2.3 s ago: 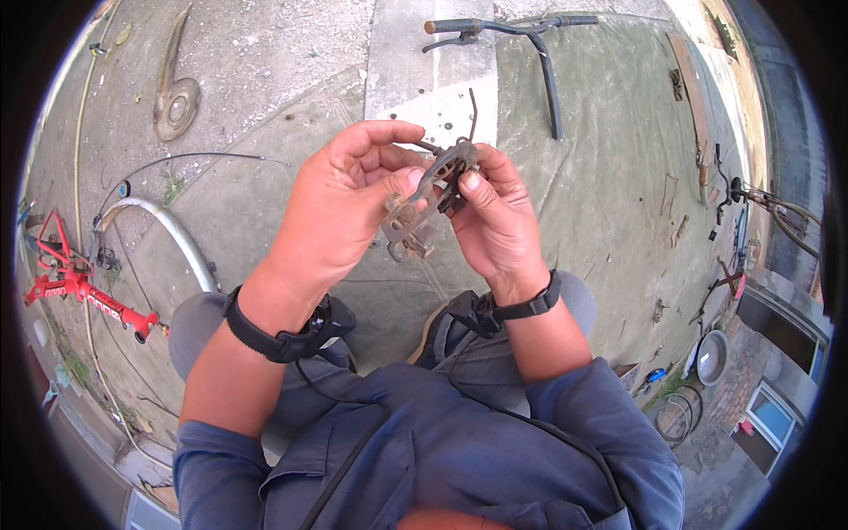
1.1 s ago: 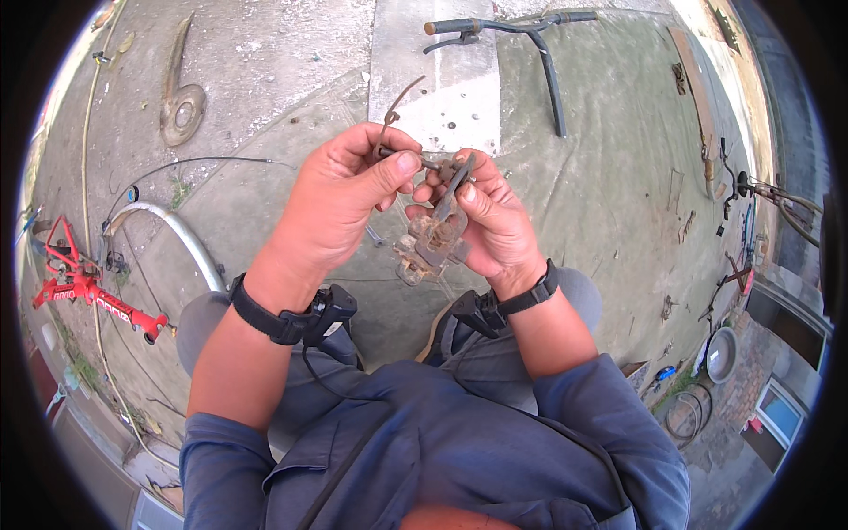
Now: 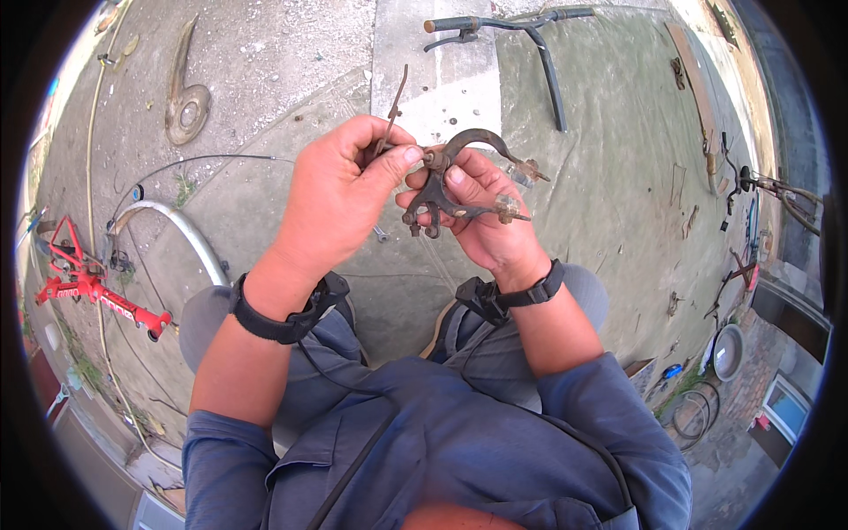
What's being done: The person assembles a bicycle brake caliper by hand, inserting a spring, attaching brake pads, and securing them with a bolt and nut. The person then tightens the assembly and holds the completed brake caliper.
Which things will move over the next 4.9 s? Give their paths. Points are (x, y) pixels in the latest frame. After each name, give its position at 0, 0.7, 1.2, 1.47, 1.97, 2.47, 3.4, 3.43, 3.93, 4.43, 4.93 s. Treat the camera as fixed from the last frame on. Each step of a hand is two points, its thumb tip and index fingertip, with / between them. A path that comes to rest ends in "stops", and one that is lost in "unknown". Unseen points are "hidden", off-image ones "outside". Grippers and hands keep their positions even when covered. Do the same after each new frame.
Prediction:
rusty bicycle brake caliper: (444, 179) (447, 178) (450, 178) (455, 174) (459, 168) (452, 170) (447, 169) (446, 169) (443, 177) (447, 179) (451, 183)
rusty wire brake spring: (394, 114) (389, 120) (382, 121) (371, 124) (415, 143) (438, 146) (436, 135) (436, 135) (436, 135) (440, 140) (441, 148)
left hand: (409, 154)/(411, 150) (409, 154)/(409, 148) (407, 153)/(407, 147) (392, 145)/(397, 138) (404, 175)/(412, 158) (420, 169)/(422, 169) (417, 162)/(413, 162) (417, 163)/(413, 162) (413, 163)/(399, 142) (415, 167)/(394, 143) (418, 174)/(407, 157)
right hand: (456, 170)/(429, 153) (445, 169)/(441, 164) (447, 168)/(437, 155) (448, 163)/(443, 153) (452, 161)/(451, 152) (442, 163)/(438, 147) (432, 164)/(434, 147) (432, 165)/(434, 147) (432, 170)/(435, 147) (435, 168)/(436, 143) (437, 174)/(436, 150)

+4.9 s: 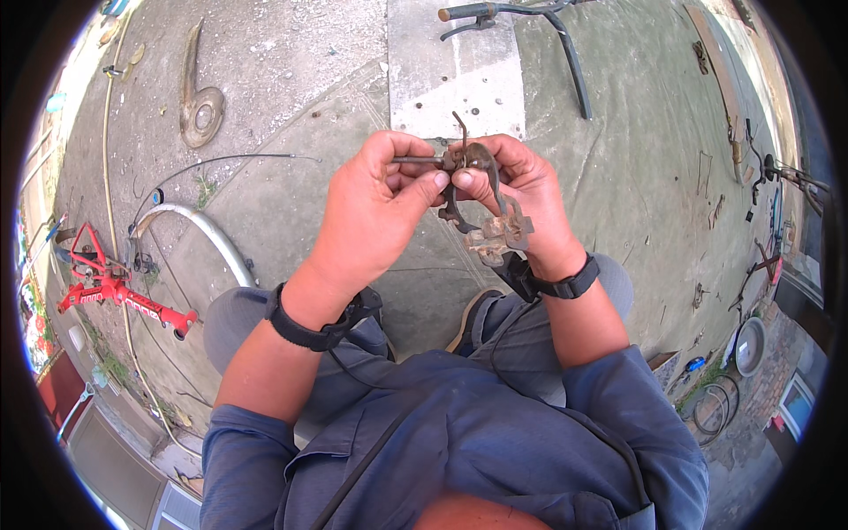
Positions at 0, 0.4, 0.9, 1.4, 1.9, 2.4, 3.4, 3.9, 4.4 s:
rusty bicycle brake caliper: (474, 185) (475, 185) (477, 188) (477, 192) (473, 187) (478, 191) (477, 206) (472, 211) (471, 210)
rusty wire brake spring: (462, 148) (465, 158) (469, 164) (469, 167) (471, 165) (473, 174) (464, 183) stops
left hand: (439, 177)/(427, 158) (437, 180)/(426, 164) (433, 190)/(423, 177) (437, 198)/(425, 181) (436, 196)/(420, 183) (437, 202)/(423, 191) (443, 212)/(429, 195) (442, 212)/(429, 193) (441, 212)/(447, 176)
right hand: (459, 176)/(457, 150) (462, 177)/(458, 161) (457, 187)/(453, 171) (460, 190)/(455, 168) (458, 187)/(449, 155) (468, 178)/(450, 163) (470, 194)/(464, 183) (467, 193)/(462, 180) (468, 195)/(464, 187)

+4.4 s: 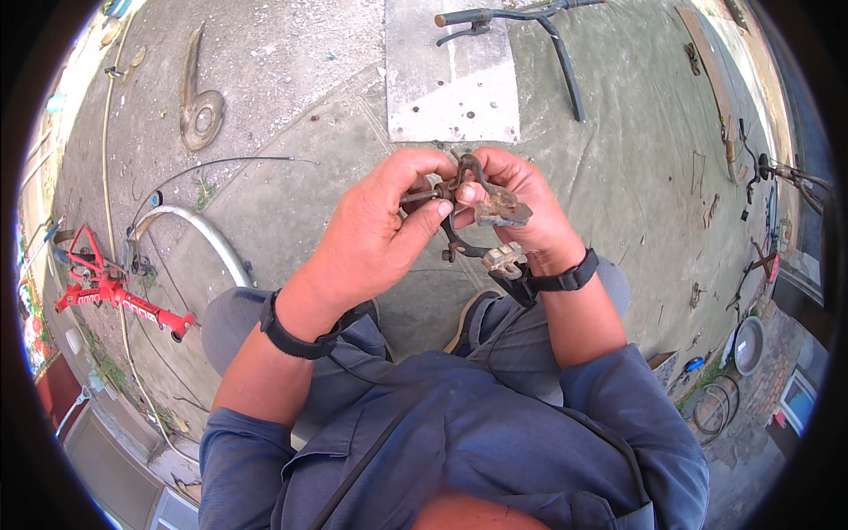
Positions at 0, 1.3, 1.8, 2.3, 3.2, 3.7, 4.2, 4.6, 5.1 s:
rusty bicycle brake caliper: (468, 203) (456, 196) (451, 196) (440, 206) (443, 185) (446, 183) (437, 161) (444, 164) (458, 174)
left hand: (438, 205)/(444, 170) (435, 195)/(437, 169) (429, 188)/(428, 176) (431, 193)/(424, 183) (431, 196)/(415, 175) (431, 196)/(425, 177) (420, 182)/(426, 156) (421, 192)/(440, 168) (430, 198)/(444, 170)
right hand: (464, 189)/(461, 181) (451, 186)/(438, 178) (450, 185)/(441, 179) (444, 191)/(446, 184) (462, 177)/(436, 166) (444, 186)/(431, 175) (451, 157)/(434, 151) (449, 168)/(430, 156) (446, 180)/(436, 157)

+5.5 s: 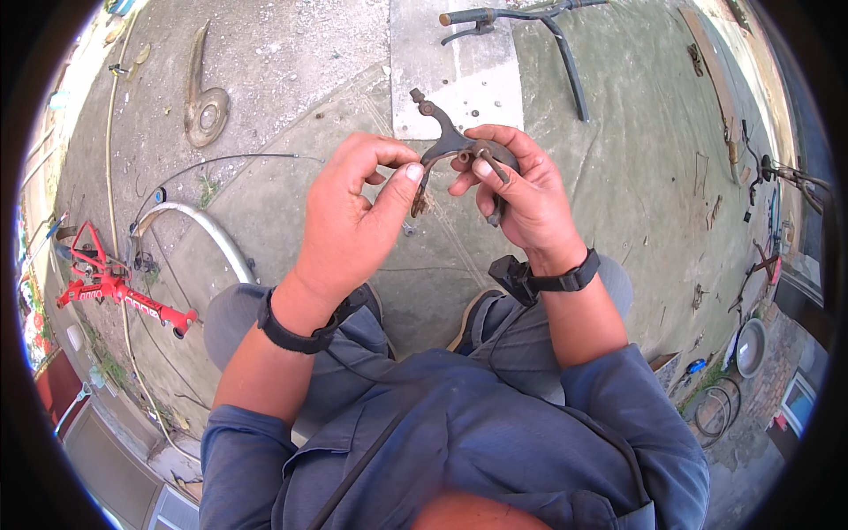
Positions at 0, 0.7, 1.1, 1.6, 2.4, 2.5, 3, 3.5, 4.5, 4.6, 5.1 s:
rusty bicycle brake caliper: (458, 148) (468, 149) (465, 148) (462, 143) (449, 149) (448, 150) (427, 146) (433, 148) (423, 149) (423, 147) (441, 154)
left hand: (411, 174)/(411, 155) (420, 171)/(436, 154) (424, 179)/(443, 155) (424, 174)/(434, 148) (453, 182)/(453, 171) (452, 180)/(455, 171) (437, 175)/(439, 167) (437, 177)/(440, 168) (430, 176)/(433, 151) (424, 178)/(428, 153) (414, 182)/(421, 155)
right hand: (481, 161)/(469, 131) (496, 161)/(479, 131) (494, 161)/(477, 130) (487, 161)/(476, 127) (473, 172)/(464, 140) (470, 174)/(462, 144) (465, 179)/(449, 152) (463, 178)/(458, 132) (454, 192)/(453, 135) (458, 191)/(460, 135) (535, 138)/(536, 114)

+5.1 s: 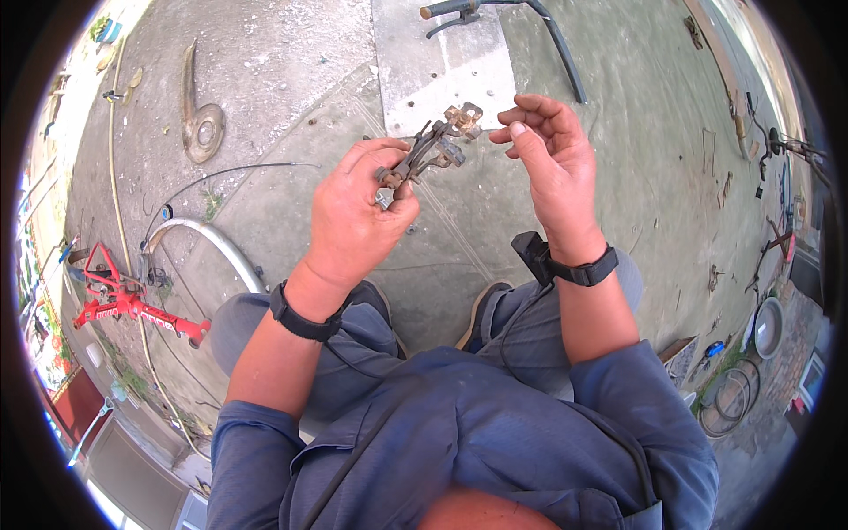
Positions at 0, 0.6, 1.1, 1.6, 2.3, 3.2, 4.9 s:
rusty bicycle brake caliper: (421, 154) (408, 148) (363, 131) (352, 131) (353, 129) (346, 127) (354, 159)
left hand: (398, 184)/(400, 156) (403, 181)/(402, 146) (369, 152)/(367, 127) (359, 146)/(364, 127) (334, 142)/(356, 127) (317, 143)/(343, 118) (320, 175)/(358, 136)
right hand: (518, 127)/(518, 101) (548, 112)/(543, 90) (582, 103)/(577, 83) (576, 103)/(571, 81) unknown

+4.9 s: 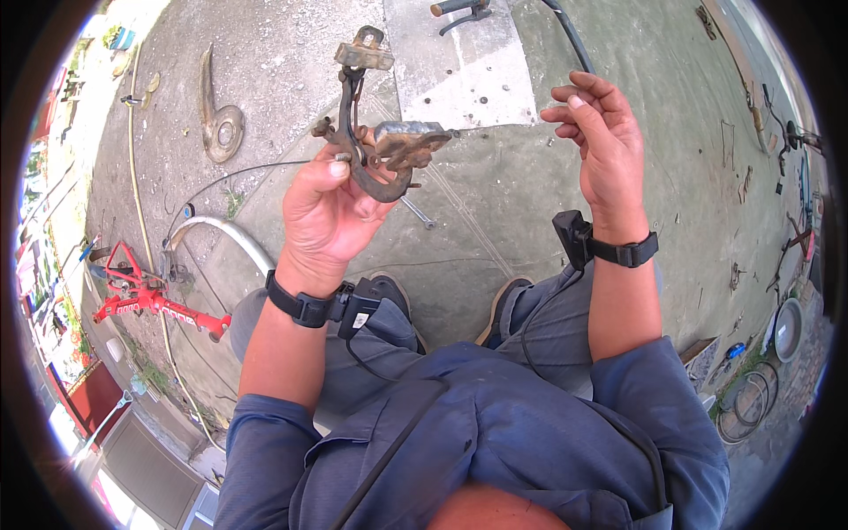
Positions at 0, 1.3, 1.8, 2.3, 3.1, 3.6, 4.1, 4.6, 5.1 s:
rusty bicycle brake caliper: (364, 152) (380, 211) (385, 213) (386, 213) (297, 129) (297, 157) (293, 165) (294, 173) hidden
rusty wire brake spring: hidden (382, 192) (390, 195) (392, 198) (315, 139) (314, 169) (311, 180) (314, 188) hidden
left hand: (332, 168)/(368, 129) (338, 218)/(392, 193) (343, 220)/(399, 198) (347, 221)/(402, 200) (280, 147)/(303, 122) (280, 175)/(305, 149) (278, 186)/(304, 159) (279, 193)/(302, 164) unknown

